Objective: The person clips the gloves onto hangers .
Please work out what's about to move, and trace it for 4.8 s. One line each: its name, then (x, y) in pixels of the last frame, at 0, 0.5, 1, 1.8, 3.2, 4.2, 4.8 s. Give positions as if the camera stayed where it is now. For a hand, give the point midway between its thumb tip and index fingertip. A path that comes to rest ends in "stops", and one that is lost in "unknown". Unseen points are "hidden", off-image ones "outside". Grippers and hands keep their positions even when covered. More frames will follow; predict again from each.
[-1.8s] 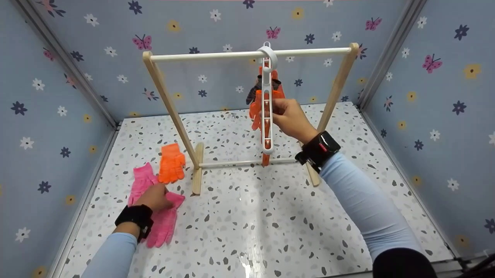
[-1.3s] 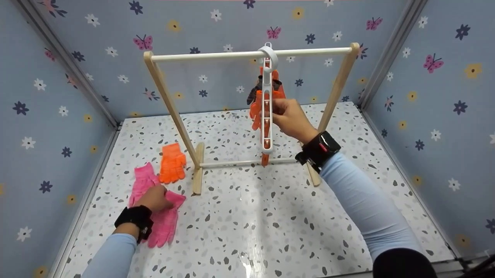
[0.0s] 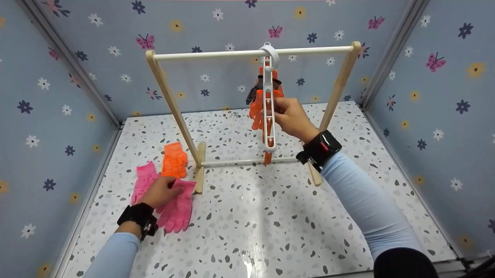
pink knit glove: (178, 205) (184, 197) (189, 190) (200, 177) (219, 167) (236, 159) (243, 155)
left hand: (175, 186) (178, 180) (181, 173) (193, 162) (213, 152) (229, 143) (236, 138)

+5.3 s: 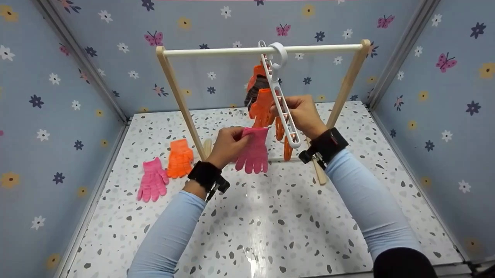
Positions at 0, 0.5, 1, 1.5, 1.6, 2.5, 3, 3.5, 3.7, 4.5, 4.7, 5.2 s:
pink knit glove: (254, 150) (257, 148) (261, 146) (264, 144) (263, 144) (269, 146) (271, 147) (272, 146) (272, 147) (272, 146) (270, 145) (269, 141)
left hand: (246, 131) (250, 128) (256, 126) (259, 123) (260, 123) (264, 130) (264, 132) (266, 132) (266, 132) (266, 131) (265, 131) (258, 132)
right hand: (265, 106) (266, 105) (266, 106) (266, 106) (266, 107) (269, 107) (279, 109) (277, 120) (277, 120) (273, 122) stops

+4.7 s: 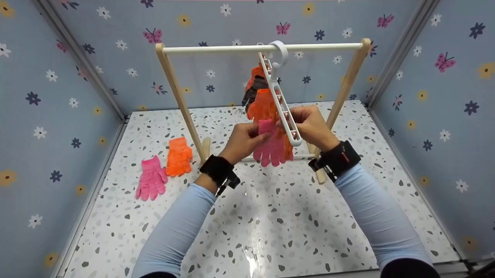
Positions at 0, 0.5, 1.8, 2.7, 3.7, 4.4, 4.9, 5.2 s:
left hand: (265, 130) (258, 130) (226, 137) (194, 142) (184, 147) (180, 150) stops

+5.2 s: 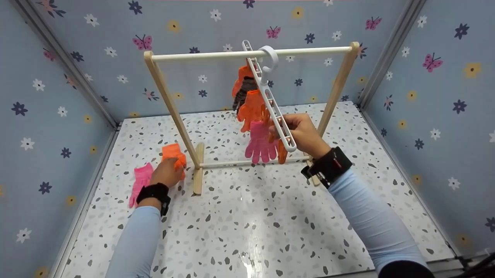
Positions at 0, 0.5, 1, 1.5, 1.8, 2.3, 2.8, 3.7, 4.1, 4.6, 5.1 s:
orange knit glove: (175, 159) (173, 159) (174, 158) (174, 159) (175, 162) (175, 167) (176, 171) (177, 178) stops
left hand: (175, 159) (180, 166) (176, 166) (178, 168) (178, 169) (178, 174) (179, 179) (178, 190) (180, 177) (170, 165) (171, 169)

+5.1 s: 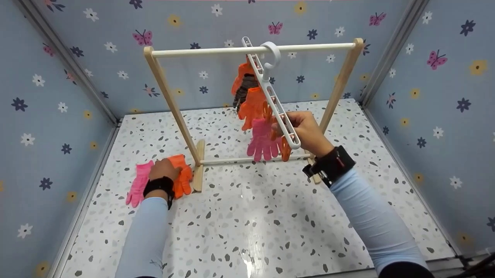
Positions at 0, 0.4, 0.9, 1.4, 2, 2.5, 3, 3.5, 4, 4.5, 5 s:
orange knit glove: (181, 176) (180, 178) (181, 181) (181, 179) (175, 173) (173, 170) (173, 166) (176, 162) (186, 161) (195, 162) (203, 161)
left hand: (172, 165) (174, 169) (171, 167) (172, 167) (166, 159) (166, 157) (164, 157) (165, 155) (177, 152) (187, 152) (196, 151)

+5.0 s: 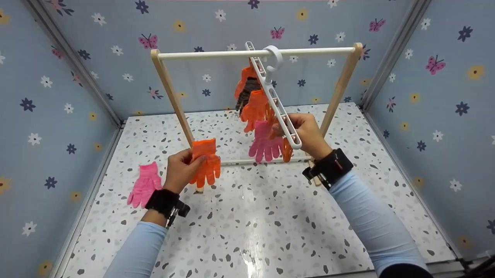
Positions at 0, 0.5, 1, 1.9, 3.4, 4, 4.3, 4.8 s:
orange knit glove: (205, 162) (216, 162) (221, 163) (234, 163) (247, 163) (251, 164) (252, 163) (256, 162)
left hand: (199, 152) (209, 152) (215, 155) (228, 152) (240, 153) (244, 153) (246, 152) (250, 150)

